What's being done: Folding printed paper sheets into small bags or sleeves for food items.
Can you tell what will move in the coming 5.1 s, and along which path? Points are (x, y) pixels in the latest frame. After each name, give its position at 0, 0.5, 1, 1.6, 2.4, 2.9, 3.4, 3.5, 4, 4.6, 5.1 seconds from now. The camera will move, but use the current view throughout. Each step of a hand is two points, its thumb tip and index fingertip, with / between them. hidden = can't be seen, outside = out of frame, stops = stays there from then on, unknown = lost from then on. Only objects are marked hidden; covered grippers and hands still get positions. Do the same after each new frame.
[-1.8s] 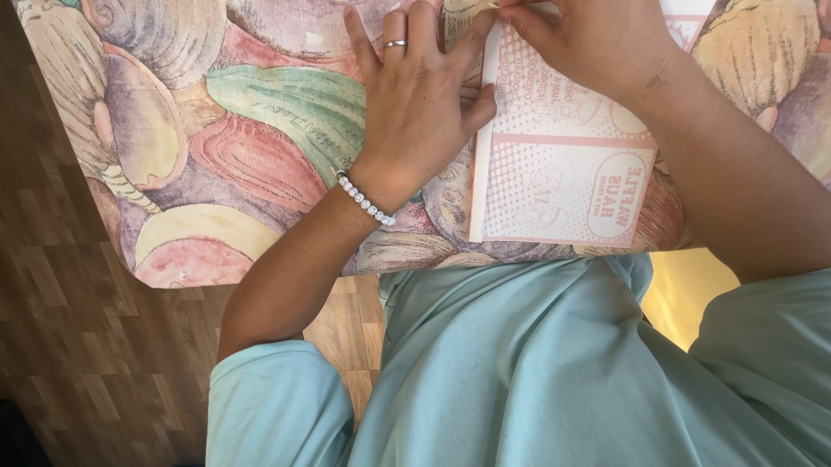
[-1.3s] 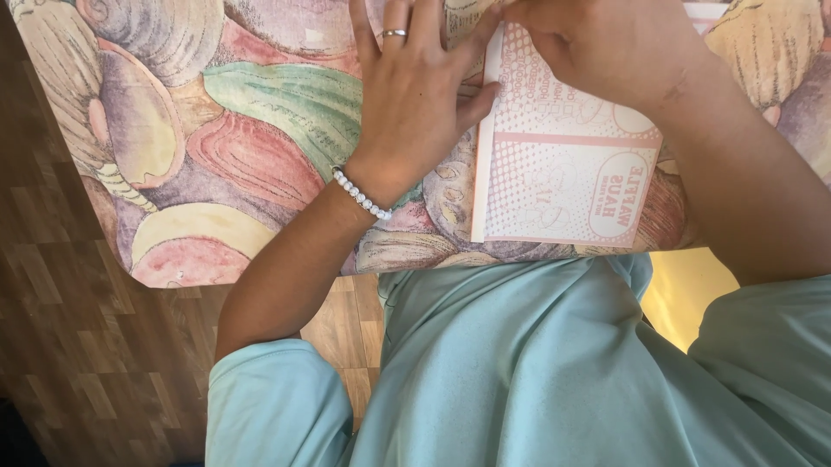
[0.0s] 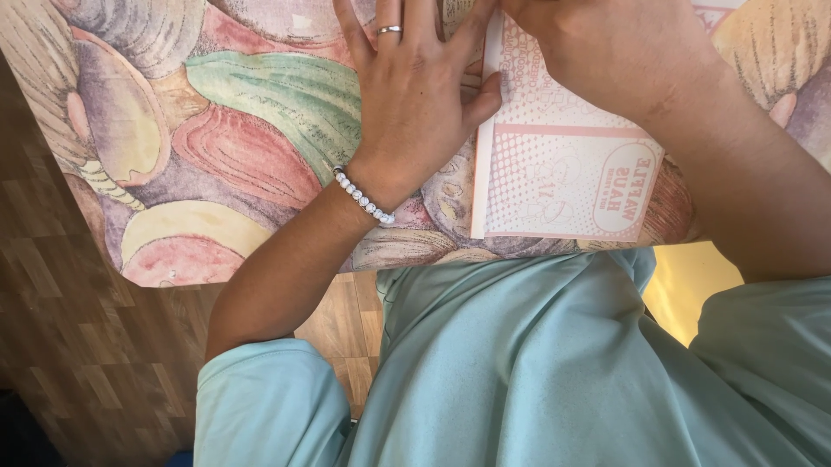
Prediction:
left hand: (497, 76)/outside (501, 74)/outside (484, 65)/outside (498, 71)/outside (504, 68)/outside (510, 60)/outside (518, 45)/outside (517, 57)/outside (528, 55)/outside stops

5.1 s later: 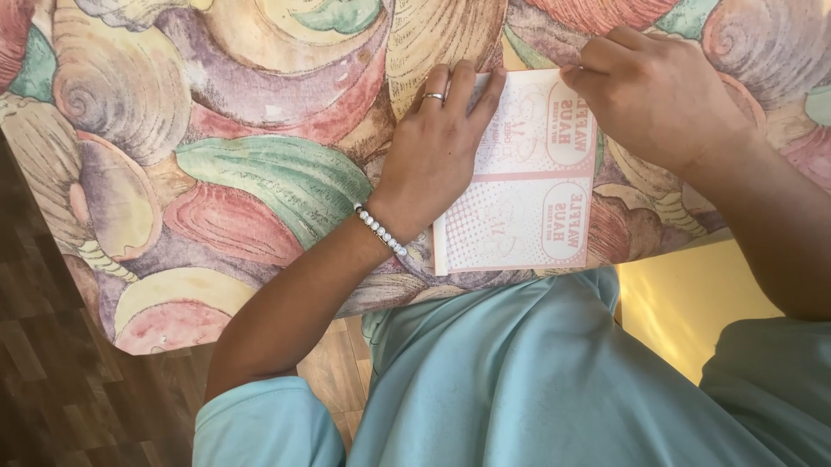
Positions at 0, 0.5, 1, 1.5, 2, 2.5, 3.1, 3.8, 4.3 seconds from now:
orange and white Waffle Haus paper sleeve: (517, 174) (518, 176) (515, 174) (516, 175) (554, 141) (582, 83) (582, 88) (520, 160) (516, 97)
left hand: (456, 120)/(497, 70) (482, 118)/(495, 69) (435, 114)/(455, 74) (476, 116)/(456, 88) (516, 75)/(499, 60) (466, 86)/(478, 79) (472, 106)/(476, 94) (456, 95)/(449, 80) (508, 117)/outside
right hand: (581, 62)/(599, 91) (588, 92)/(545, 70) (608, 73)/(559, 58) (614, 73)/(586, 69) (626, 130)/(690, 33) (636, 77)/(644, 60) (631, 91)/(639, 73) (638, 197)/(647, 98) (563, 50)/outside

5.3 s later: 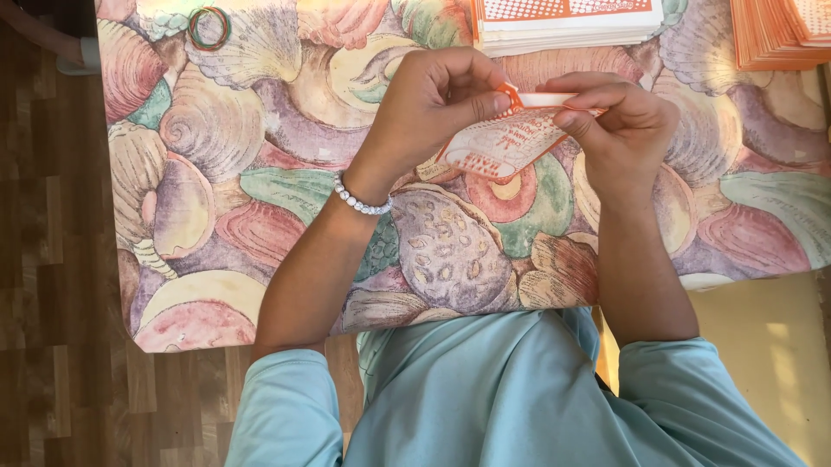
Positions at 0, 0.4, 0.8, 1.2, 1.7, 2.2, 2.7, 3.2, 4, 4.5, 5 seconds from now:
orange and white Waffle Haus paper sleeve: (506, 136) (501, 140) (508, 136) (507, 144) (497, 151) (505, 151) (514, 153) (511, 143) (531, 163) (536, 118) (524, 183)
left hand: (514, 102)/(507, 94) (513, 96)/(510, 97) (520, 106)/(516, 99) (520, 114)/(520, 102) (524, 116)/(519, 91) (529, 109)/(527, 92) (539, 112)/(536, 105) (513, 88)/(511, 95) (526, 113)/(526, 101) (492, 101)/(492, 97) (429, 204)/(434, 187)
right hand: (552, 111)/(564, 109) (523, 172)/(529, 161) (511, 142)/(525, 125) (525, 140)/(542, 119) (523, 139)/(533, 123) (541, 119)/(551, 117) (543, 117)/(553, 115) (546, 171)/(569, 147) (590, 144)/(607, 134) (500, 153)/(532, 122) (499, 231)/(497, 227)

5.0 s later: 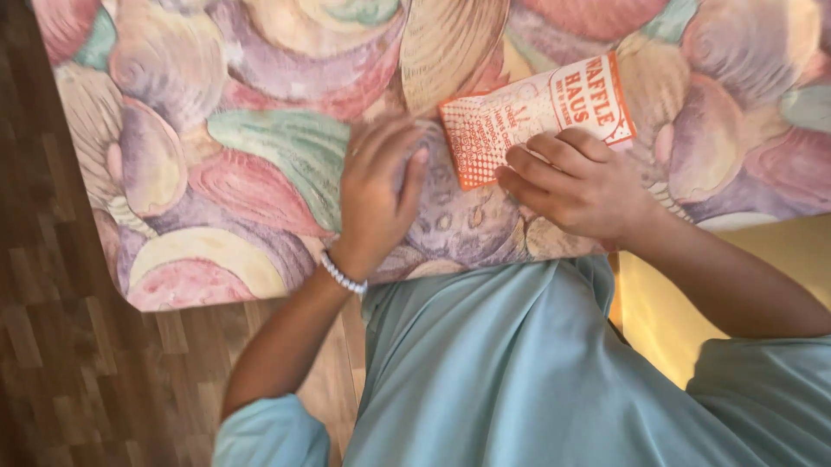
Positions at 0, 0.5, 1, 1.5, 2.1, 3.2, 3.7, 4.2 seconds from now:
left hand: (420, 150)/(427, 129) (467, 174)/(478, 118) (468, 171)/(479, 114) (469, 170)/(478, 116) (470, 170)/(479, 114) (474, 183)/(485, 120) (470, 180)/(485, 120) (476, 184)/(487, 121)
right hand: (505, 179)/(503, 174) (509, 177)/(503, 175) (512, 170)/(522, 172) (590, 90)/(595, 67) (635, 71)/(620, 64) (572, 166)/(562, 165) (600, 155)/(573, 160) (543, 128)/(523, 114)

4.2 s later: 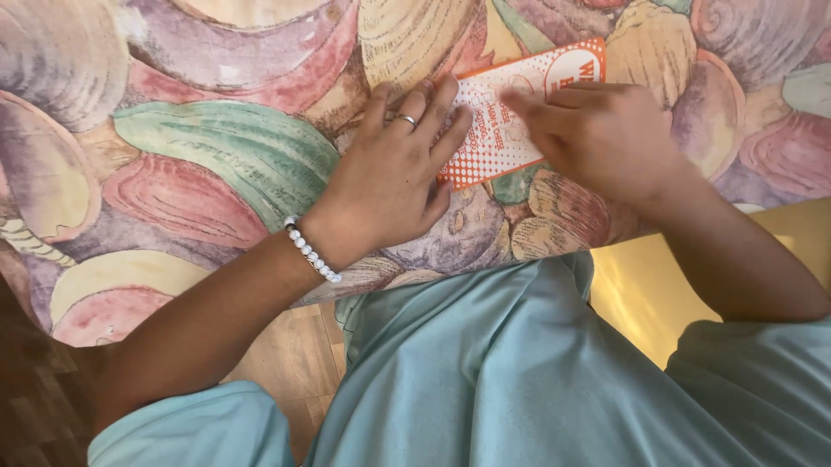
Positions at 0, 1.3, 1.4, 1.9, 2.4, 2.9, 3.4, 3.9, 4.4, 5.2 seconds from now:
orange and white Waffle Haus paper sleeve: (513, 117) (514, 114) (510, 114) (519, 114) (568, 11) outside hidden hidden hidden hidden
left hand: (455, 185)/(466, 109) (457, 184)/(446, 104) (457, 185)/(447, 105) (454, 172)/(445, 111) (527, 69)/(522, 57) (523, 10)/(516, 53) (520, 56)/(512, 64) (516, 54)/(515, 59) outside outside
right hand: (530, 115)/(507, 98) (559, 142)/(535, 117) (521, 128)/(493, 77) (636, 62)/(603, 25) (513, 163)/(542, 125) outside outside outside outside outside

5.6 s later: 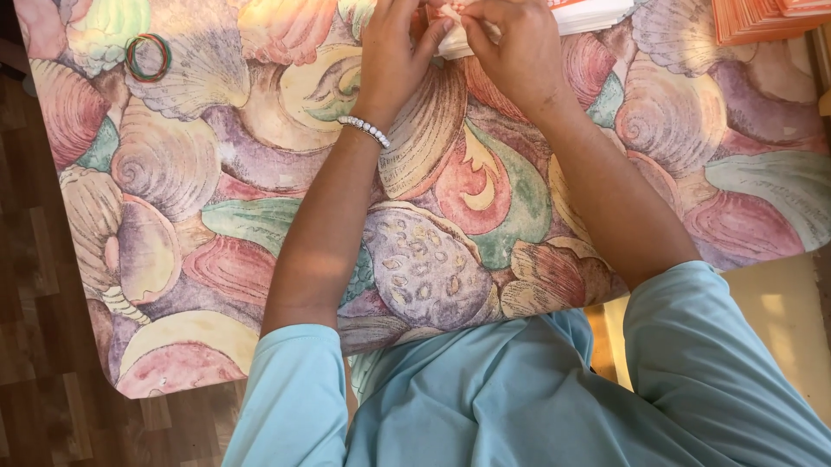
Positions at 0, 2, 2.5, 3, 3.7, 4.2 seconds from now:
thin bunch of orange printed paper sheets: (506, 8) outside hidden hidden (559, 69) (537, 80)
left hand: (452, 14)/(438, 5) outside/(449, 2) unknown

